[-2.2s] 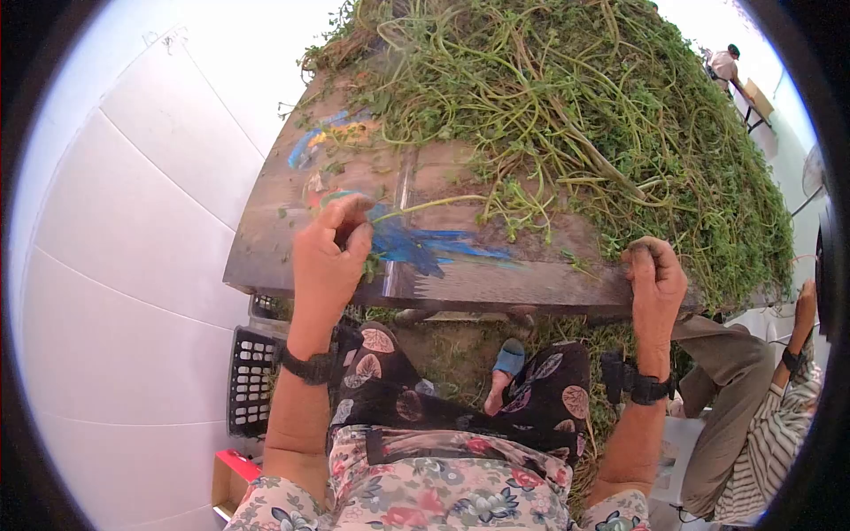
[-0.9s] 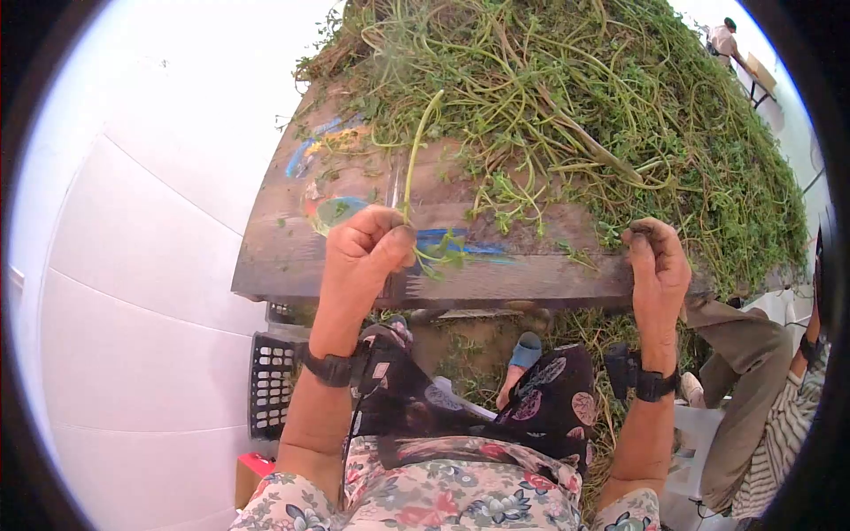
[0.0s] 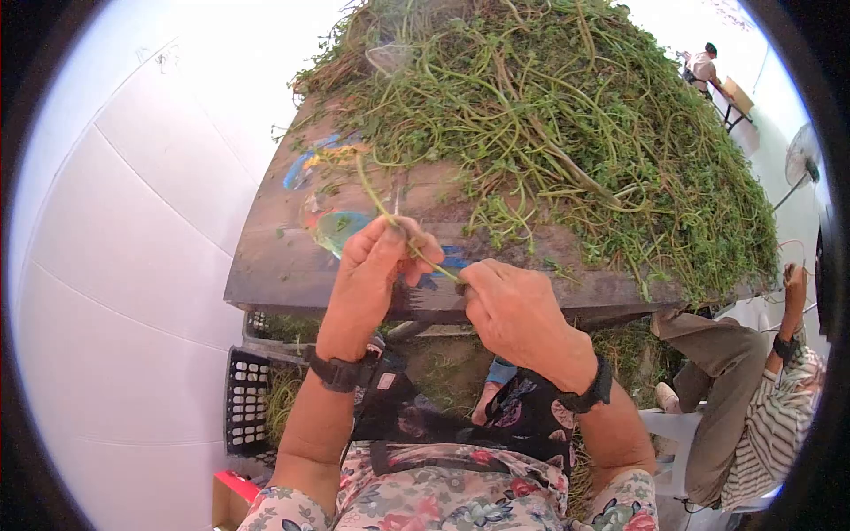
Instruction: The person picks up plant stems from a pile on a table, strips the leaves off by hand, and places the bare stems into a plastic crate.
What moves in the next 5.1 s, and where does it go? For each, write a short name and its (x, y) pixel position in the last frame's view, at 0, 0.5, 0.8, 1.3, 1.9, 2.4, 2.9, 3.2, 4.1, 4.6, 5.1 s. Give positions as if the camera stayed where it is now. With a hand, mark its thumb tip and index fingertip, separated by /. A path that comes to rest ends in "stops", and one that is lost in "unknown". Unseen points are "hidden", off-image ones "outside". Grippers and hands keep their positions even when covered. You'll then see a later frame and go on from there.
thin green plant stem: (393, 223) (412, 234) (379, 230) (419, 223) (408, 232) (413, 236) (418, 241) (422, 243) (440, 267) (439, 278) (440, 277)
leafy green sprig: hidden hidden hidden hidden (515, 192) (506, 207) (435, 230) (450, 238) (481, 270) (480, 278) (491, 274)
left hand: (403, 224)/(418, 239) (417, 238)/(429, 266) (380, 232)/(396, 261) (417, 232)/(418, 234) (422, 237)/(417, 271) (427, 243)/(432, 264) (434, 254)/(438, 253) (431, 259)/(433, 275) (440, 281)/(442, 285) (445, 290)/(445, 286) (445, 288)/(444, 290)
right hand: (473, 297)/(472, 286) (509, 243)/(502, 249) (581, 170)/(574, 173) (557, 158)/(554, 149) (529, 197)/(548, 204) (496, 244)/(498, 265) (435, 291)/(446, 289) (483, 259)/(477, 256) (528, 272)/(530, 255) (523, 272)/(509, 243) (559, 269)/(556, 261)

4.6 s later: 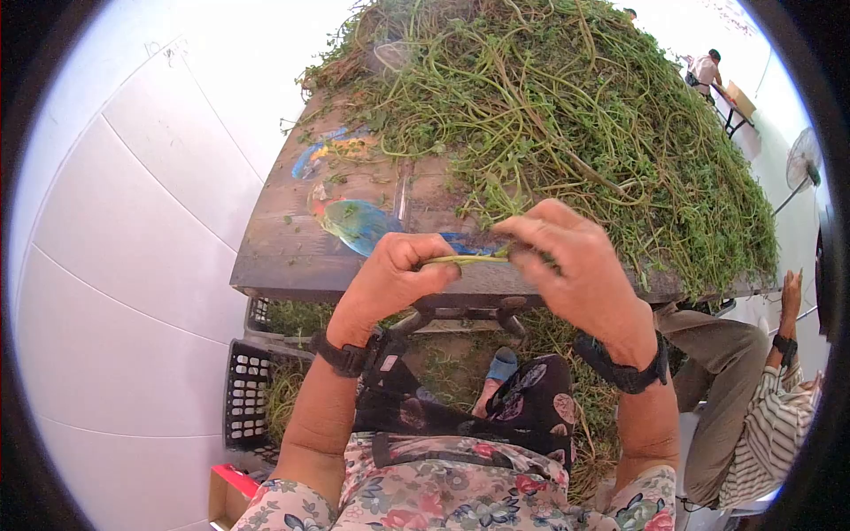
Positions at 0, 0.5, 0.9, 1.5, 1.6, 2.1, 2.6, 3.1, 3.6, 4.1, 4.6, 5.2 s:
thin green plant stem: (445, 260) (446, 259) (453, 250) (443, 231) (441, 229) (436, 225) (418, 220) (435, 227) (443, 236) (393, 213) (206, 289) hidden
leafy green sprig: (485, 259) (495, 256) (487, 243) (463, 235) (461, 235) (453, 230) (441, 222) (458, 235) (470, 242) (411, 217) (217, 291) hidden
long thick curved stem: (574, 159) (574, 159) (574, 159) (574, 159) (574, 159) (608, 118) (624, 143) (573, 89) (493, 151) stops
left hand: (450, 272)/(450, 268) (451, 269)/(449, 272) (459, 264)/(455, 264) (451, 249)/(444, 259) (449, 244)/(443, 258) (441, 240)/(443, 254) (431, 230)/(444, 238) (444, 242)/(447, 256) (449, 246)/(451, 257) (408, 219)/(427, 217) (218, 294)/(225, 288) (229, 309)/(231, 301)
right hand: (525, 251)/(513, 223) (561, 252)/(557, 245) (557, 209)/(553, 205) (615, 135)/(604, 128) (606, 145)/(610, 133) (662, 115)/(654, 122) (583, 190)/(578, 194) (511, 217)/(506, 191) (577, 202)/(570, 199) (579, 219)/(573, 217) (570, 225)/(571, 221) (569, 226)/(571, 223)

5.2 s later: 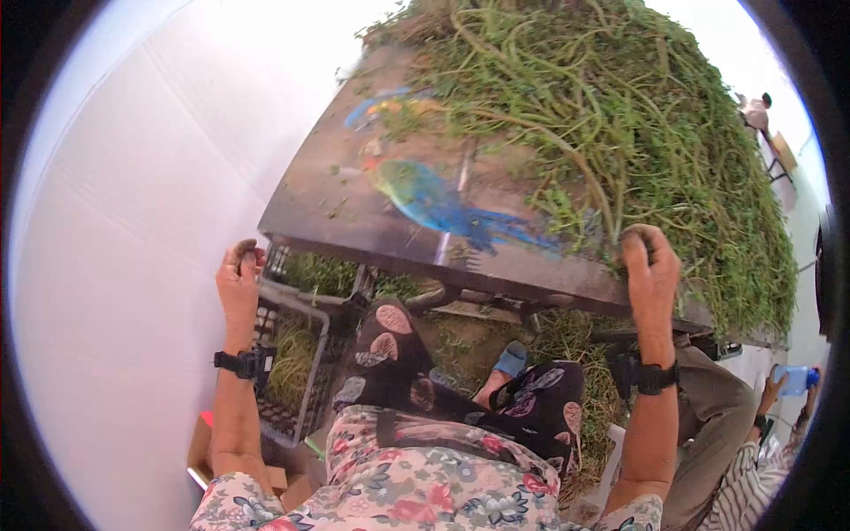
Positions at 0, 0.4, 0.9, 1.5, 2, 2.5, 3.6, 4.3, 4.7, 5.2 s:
long thick curved stem: (558, 141) (560, 144) (517, 156) (554, 213) (566, 258) (567, 292) (580, 335) (542, 321) (530, 327) (533, 338)
left hand: (251, 256)/(254, 247) (346, 246)/(355, 247) (499, 256)/(513, 246) (544, 246)/(539, 237) (548, 301)/(544, 287) (542, 347)/(538, 336) (558, 355)/(557, 351) (542, 349)/(546, 332) (539, 349)/(535, 339) (537, 358)/(533, 353)
right hand: (630, 236)/(629, 233) (611, 223)/(620, 206) (621, 229)/(622, 210) (620, 252)/(615, 232) (615, 249)/(614, 233) (617, 250)/(615, 234) (648, 210)/(645, 217) (559, 343)/(567, 321) (549, 356)/(544, 340) (555, 363)/(548, 352)

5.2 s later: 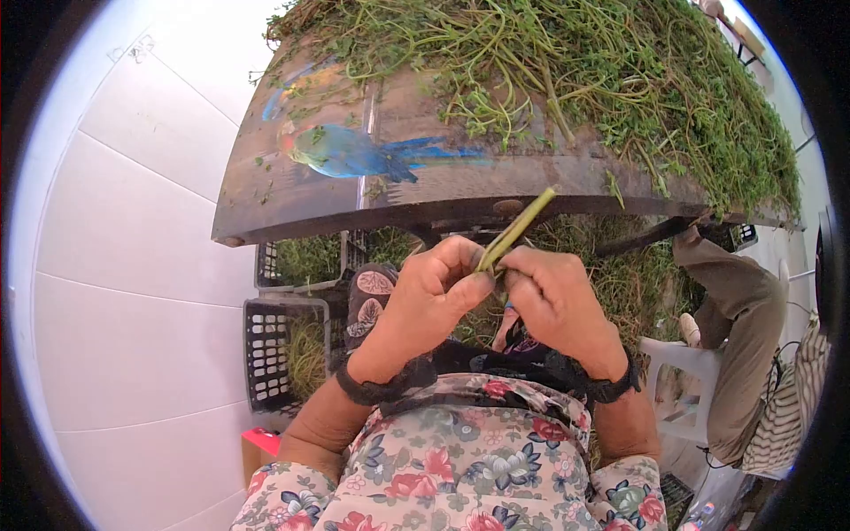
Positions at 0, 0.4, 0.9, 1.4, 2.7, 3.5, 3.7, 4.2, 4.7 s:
long thick curved stem: (491, 259) (450, 237) (412, 221) (394, 199) (329, 206) (324, 211) (317, 208) (335, 215) (283, 210)
handful of green leaves: hidden hidden (559, 269) (513, 289) (532, 258) (529, 270) (535, 276) (487, 294) (533, 300)
left hand: (487, 278)/(485, 274) (456, 252)/(459, 250) (410, 230)/(425, 245) (384, 203)/(413, 210) (327, 184)/(368, 197) (327, 188)/(373, 202) (313, 182)/(357, 190) (339, 186)/(381, 198) (269, 177)/(294, 175)
right hand: (512, 279)/(502, 268) (531, 265)/(517, 254) (555, 247)/(545, 240) (486, 295)/(486, 283) (523, 256)/(511, 252) (515, 261)/(509, 255) (530, 261)/(520, 258) (471, 293)/(473, 278) (524, 280)/(509, 283)

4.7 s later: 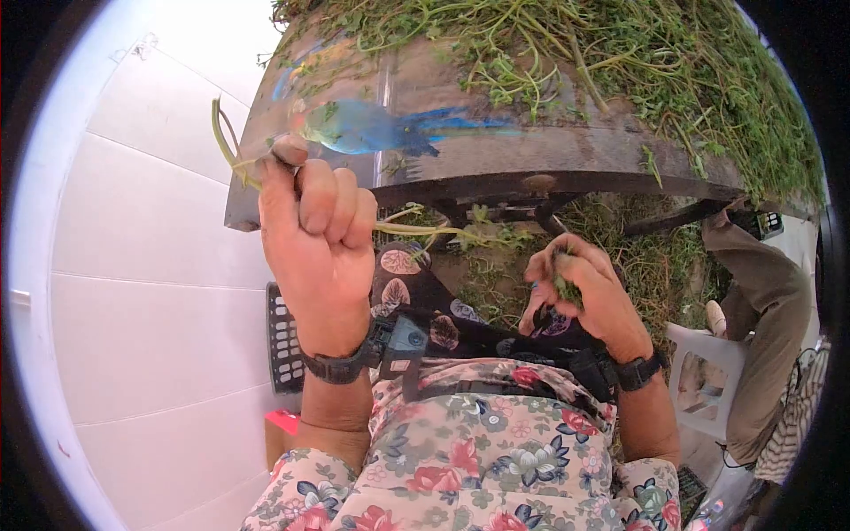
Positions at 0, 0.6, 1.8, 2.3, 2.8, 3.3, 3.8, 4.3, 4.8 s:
long thick curved stem: (286, 192) (324, 194) (340, 203) (286, 219) (312, 213) (169, 316) (165, 336) (189, 308) (256, 326)
handful of green leaves: (564, 285) (493, 304) (515, 303) (580, 255) (557, 275) (552, 267) (499, 262) hidden hidden
left hand: (270, 157)/(295, 153) (312, 158)/(342, 153) (300, 145)/(318, 148) (259, 178)/(301, 186) (290, 168)/(323, 182) (140, 296)/(152, 292) (139, 324)/(149, 320) (169, 285)/(188, 284) (258, 334)/(243, 325)
right hand: (555, 263)/(540, 266) (488, 280)/(476, 281) (515, 298)/(500, 301) (581, 234)/(577, 238) (559, 237)/(552, 247) (553, 236)/(543, 243) (497, 235)/(489, 244) (432, 258)/(421, 263) (542, 239)/(528, 243)

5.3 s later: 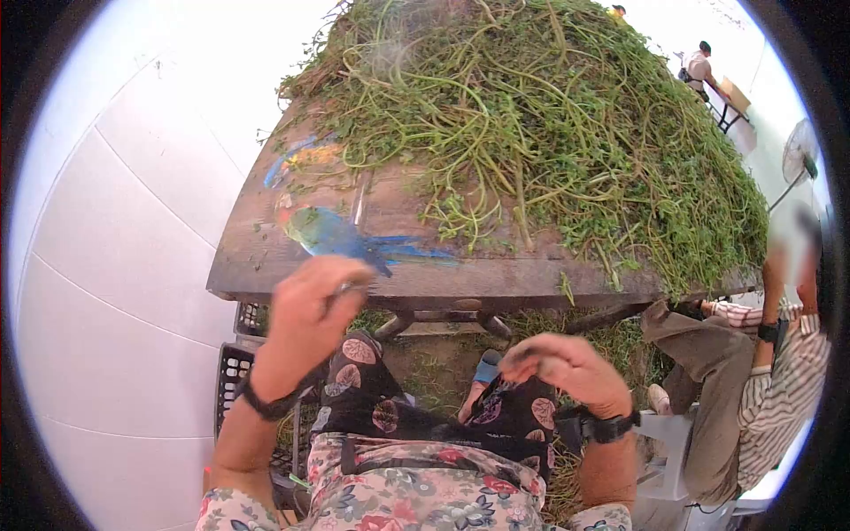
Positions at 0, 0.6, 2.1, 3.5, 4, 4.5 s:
thick branching leafy stem: (518, 206) (522, 173) (553, 161) (491, 291) (507, 296) (537, 326)
left hand: (355, 291)/(361, 269) (430, 281)/(434, 260) (426, 275)/(428, 261) (467, 337)/(473, 348) (477, 357)/(474, 349) (464, 334)/(470, 334)
right hand: (536, 361)/(514, 355) (539, 192)/(536, 169) (608, 263)/(601, 245) (534, 317)/(504, 325) (505, 331)/(510, 322) (521, 341)/(524, 324)

